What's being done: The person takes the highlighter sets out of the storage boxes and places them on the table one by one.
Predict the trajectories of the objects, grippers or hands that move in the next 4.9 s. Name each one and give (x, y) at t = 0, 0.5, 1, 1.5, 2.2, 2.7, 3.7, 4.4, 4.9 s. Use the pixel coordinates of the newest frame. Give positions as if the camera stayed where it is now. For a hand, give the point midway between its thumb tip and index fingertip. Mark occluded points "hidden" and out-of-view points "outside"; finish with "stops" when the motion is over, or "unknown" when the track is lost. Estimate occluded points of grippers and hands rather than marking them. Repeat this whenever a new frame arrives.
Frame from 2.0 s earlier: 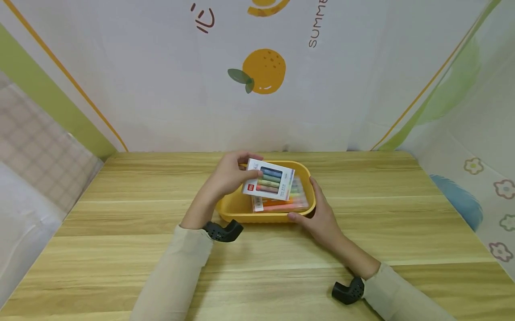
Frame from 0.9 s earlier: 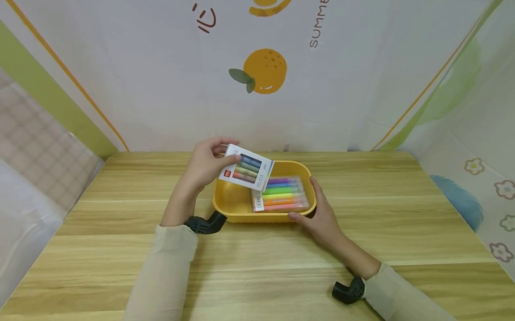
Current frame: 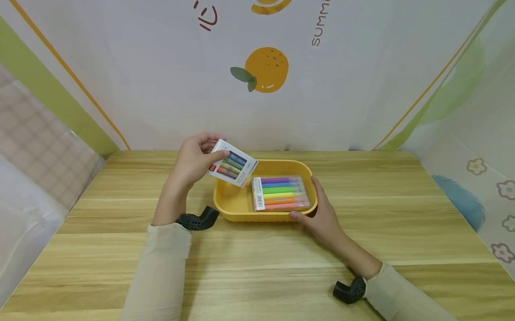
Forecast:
white box of highlighters: (233, 163) (218, 162) (208, 160) (194, 158) (187, 168) (187, 175) (185, 178) (186, 179) (191, 181)
left hand: (222, 148) (209, 145) (195, 140) (181, 139) (182, 149) (185, 157) (182, 162) (183, 162) (189, 163)

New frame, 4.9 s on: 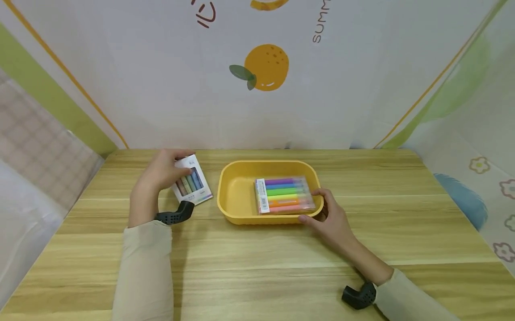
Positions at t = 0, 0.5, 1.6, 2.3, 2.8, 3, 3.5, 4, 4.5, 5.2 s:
white box of highlighters: (191, 181) (199, 186) (206, 190) (206, 191) (206, 191) (206, 191) (206, 191) (202, 188) (200, 186) (203, 183)
left hand: (189, 163) (199, 167) (210, 173) (209, 174) (206, 173) (211, 177) (211, 192) (204, 191) stops

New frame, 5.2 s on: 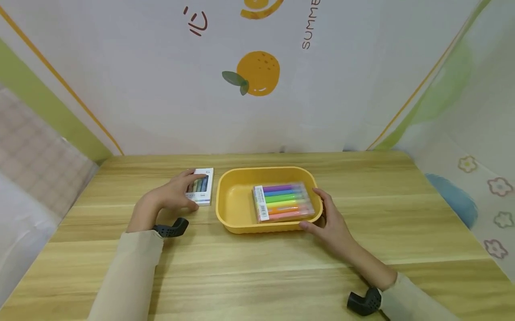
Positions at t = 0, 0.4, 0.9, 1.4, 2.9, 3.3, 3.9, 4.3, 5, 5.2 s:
left hand: (198, 192) (200, 181) (209, 168) (235, 162) (265, 174) (263, 179) (266, 184) (266, 187) stops

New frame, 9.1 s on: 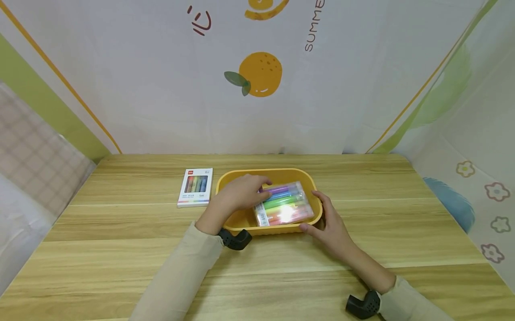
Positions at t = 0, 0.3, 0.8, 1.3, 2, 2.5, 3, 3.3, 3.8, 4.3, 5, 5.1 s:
left hand: (268, 191) (269, 190) (271, 190) (271, 191) (271, 196) (269, 199) (269, 200) (269, 200) (268, 202) (268, 202) (267, 197) (267, 196)

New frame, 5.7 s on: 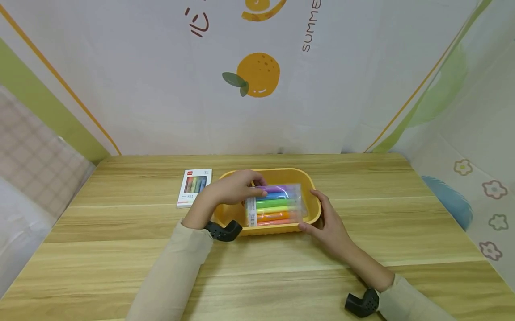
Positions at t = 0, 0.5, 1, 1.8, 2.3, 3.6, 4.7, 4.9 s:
clear pack of neon highlighters: (274, 205) (273, 201) (268, 204) (262, 196) (260, 184) (222, 157) (185, 148) (183, 149)
left hand: (263, 194) (261, 190) (260, 189) (249, 183) (245, 175) (200, 158) (163, 150) (159, 150)

